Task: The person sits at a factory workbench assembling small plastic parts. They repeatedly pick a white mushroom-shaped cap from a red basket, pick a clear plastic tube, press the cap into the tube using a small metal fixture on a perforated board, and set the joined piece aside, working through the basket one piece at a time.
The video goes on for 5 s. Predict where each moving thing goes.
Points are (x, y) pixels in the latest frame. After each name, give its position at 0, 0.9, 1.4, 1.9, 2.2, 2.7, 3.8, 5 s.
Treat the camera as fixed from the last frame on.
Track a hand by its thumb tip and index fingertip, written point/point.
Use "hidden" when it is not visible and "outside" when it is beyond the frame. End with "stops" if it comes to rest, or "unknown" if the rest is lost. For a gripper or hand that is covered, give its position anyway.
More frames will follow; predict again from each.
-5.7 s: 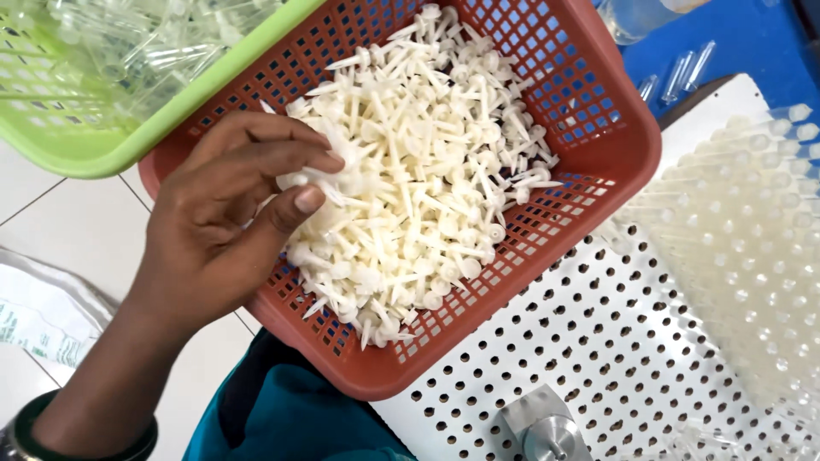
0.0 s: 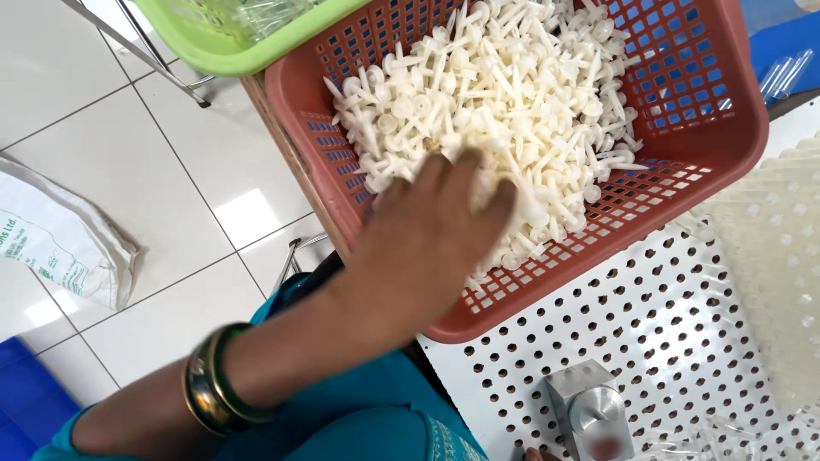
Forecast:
white plastic cap: hidden (456, 205) (582, 399) outside outside (504, 201) (624, 381) (763, 392)
clear plastic tube: hidden hidden hidden hidden hidden outside outside (729, 370)
left hand: (456, 237)/(497, 180) (422, 217)/(445, 167) (524, 383)/(579, 377) outside/(669, 431) (632, 456)/(690, 398) (493, 217)/(485, 206) (607, 372)/(625, 357) (588, 329)/(608, 271)

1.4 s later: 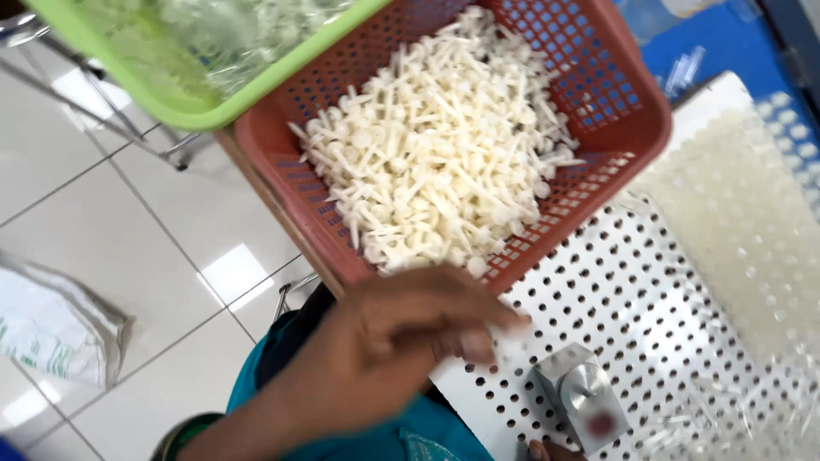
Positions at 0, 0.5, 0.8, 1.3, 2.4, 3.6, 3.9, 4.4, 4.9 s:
white plastic cap: (507, 343) (584, 385) (599, 391) (432, 186) (563, 327) (696, 315) (717, 198) hidden hidden
clear plastic tube: hidden hidden hidden (721, 450) (651, 424) (664, 302) (686, 192) hidden hidden
left hand: (458, 341)/(502, 324) (563, 405)/(584, 354) (572, 390)/(600, 322) (424, 202)/(418, 195) (545, 322)/(558, 304) (525, 287)/(528, 230) (455, 217)/(455, 185) (444, 216)/(449, 184) (422, 211)/(429, 191)

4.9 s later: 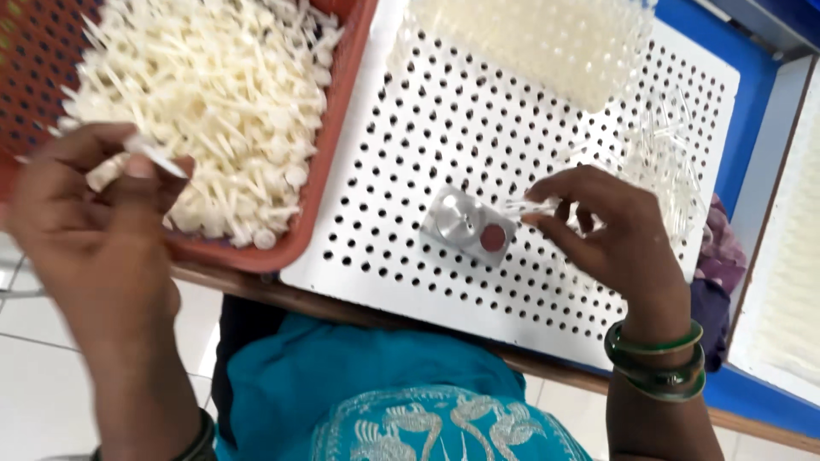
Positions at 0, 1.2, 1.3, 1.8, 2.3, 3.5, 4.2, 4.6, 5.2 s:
white plastic cap: (151, 154) (499, 240) (505, 230) hidden hidden hidden hidden hidden hidden
clear plastic tube: (528, 206) (509, 239) (504, 245) hidden hidden hidden hidden hidden hidden
white plastic cap: hidden hidden hidden hidden (213, 127) (494, 240) (504, 196) outside hidden
clear plastic tube: hidden hidden hidden hidden hidden (558, 242) (511, 209) (469, 1) (447, 29)
left hand: (155, 162)/(141, 139) (469, 255)/(484, 203) (467, 254)/(487, 206) (246, 165)/(222, 130) (224, 169)/(227, 142) (477, 241)/(478, 225) (466, 224)/(468, 202) (251, 164)/(231, 130) (259, 159)/(248, 146)
right hand: (528, 217)/(536, 194) (523, 244)/(513, 230) (517, 234)/(502, 226) (453, 33)/outside (581, 179)/(588, 160) (567, 254)/(572, 239) (533, 195)/(516, 188) (469, 2)/outside (462, 32)/(471, 15)

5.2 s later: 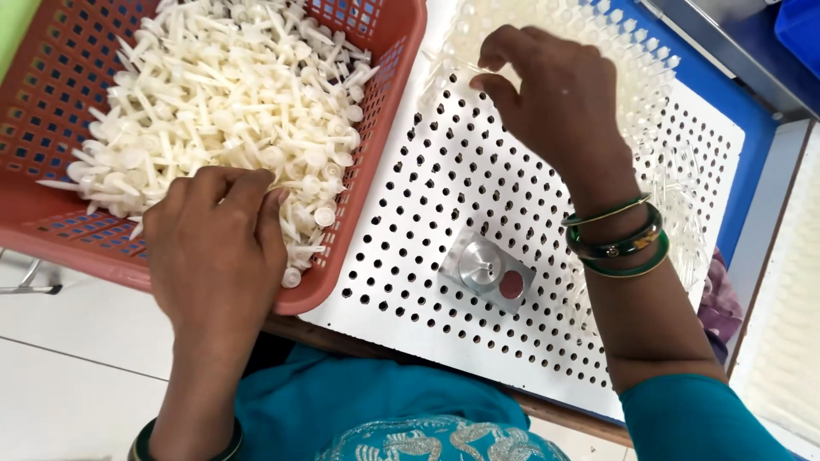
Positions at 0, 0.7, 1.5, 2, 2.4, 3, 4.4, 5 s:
white plastic cap: hidden hidden hidden hidden hidden hidden (542, 265) (516, 74)
clear plastic tube: hidden hidden hidden hidden hidden (568, 219) (542, 277) (494, 85)
left hand: (276, 194)/(265, 180) (272, 197)/(262, 177) (275, 196)/(264, 177) (273, 188)/(258, 174) (277, 192)/(254, 186) (266, 202)/(251, 193) (502, 306)/(532, 258) (267, 187)/(231, 162)
right hand: (483, 75)/(493, 60) (484, 91)/(477, 61) (495, 49)/(485, 54) (591, 220)/(611, 207) (566, 248)/(593, 236) (566, 226)/(579, 213) (556, 271)/(533, 279) (502, 88)/(506, 63)

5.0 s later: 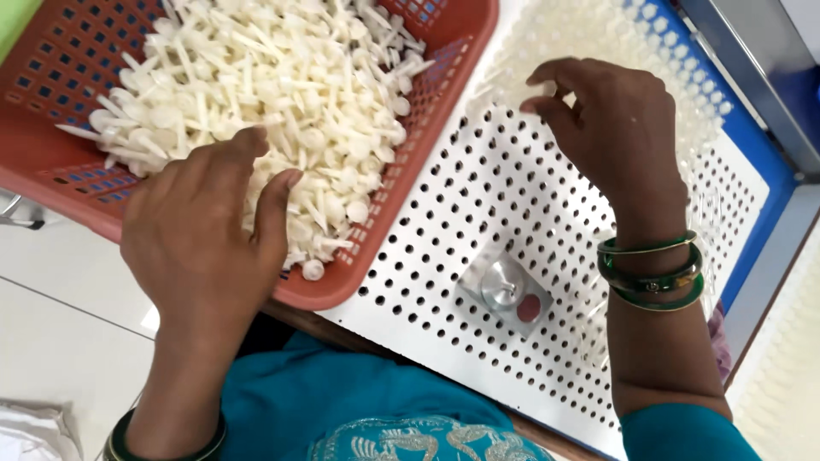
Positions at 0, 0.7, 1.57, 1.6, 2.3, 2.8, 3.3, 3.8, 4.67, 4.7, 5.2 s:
white plastic cap: (548, 90) hidden (626, 347) (627, 349) outside (409, 424) (143, 381) hidden hidden hidden hidden
clear plastic tube: (525, 97) hidden (591, 349) (592, 351) outside (388, 438) (141, 411) hidden hidden hidden hidden
white plastic cap: hidden hidden (550, 344) (551, 345) (568, 411) (372, 418) (106, 361) outside (145, 330) (154, 327) (405, 304)
left hand: (284, 165)/(252, 134) (276, 163)/(257, 151) (534, 361)/(539, 336) (534, 361)/(539, 338) (520, 416)/(561, 413) (328, 430)/(368, 431) (99, 375)/(108, 362) outside (141, 341)/(130, 323) (150, 335)/(137, 319) (372, 302)/(403, 294)
right hand: (532, 102)/(541, 77) (534, 79)/(550, 63) (612, 365)/(637, 321) (624, 371)/(640, 321) outside/(658, 425) (398, 448)/(388, 409) (133, 399)/(136, 388) (99, 228)/(104, 230) (248, 401)/(233, 375) (273, 386)/(259, 361) (483, 308)/(475, 286)

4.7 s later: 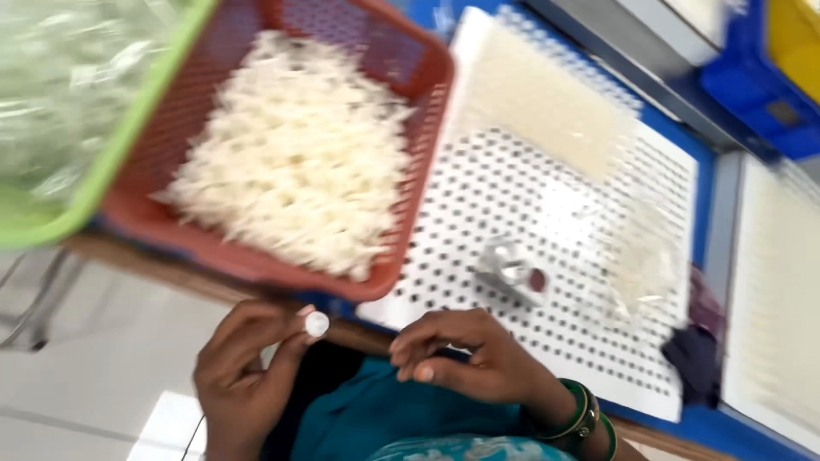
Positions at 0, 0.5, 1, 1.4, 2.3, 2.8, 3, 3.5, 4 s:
white plastic cap: (315, 324) (540, 292) (625, 354) (550, 326) (563, 310) (594, 299) (595, 303) (630, 191) (600, 123)
clear plastic tube: hidden hidden hidden (673, 284) (610, 298) (606, 302) (605, 301) (605, 194) (580, 131)
left hand: (309, 332)/(306, 316) (509, 294)/(543, 281) (578, 367)/(618, 348) (539, 330)/(546, 320) (556, 315)/(560, 306) (584, 305)/(582, 296) (571, 311)/(589, 299) (483, 223)/(482, 190) (435, 207)/(426, 195)
right hand: (419, 370)/(402, 352) (570, 322)/(559, 305) (651, 279)/(653, 272) (675, 284)/(675, 275) (606, 309)/(615, 292) (620, 305)/(618, 288) (618, 308)/(607, 291) (611, 200)/(624, 186) (576, 132)/(590, 113)

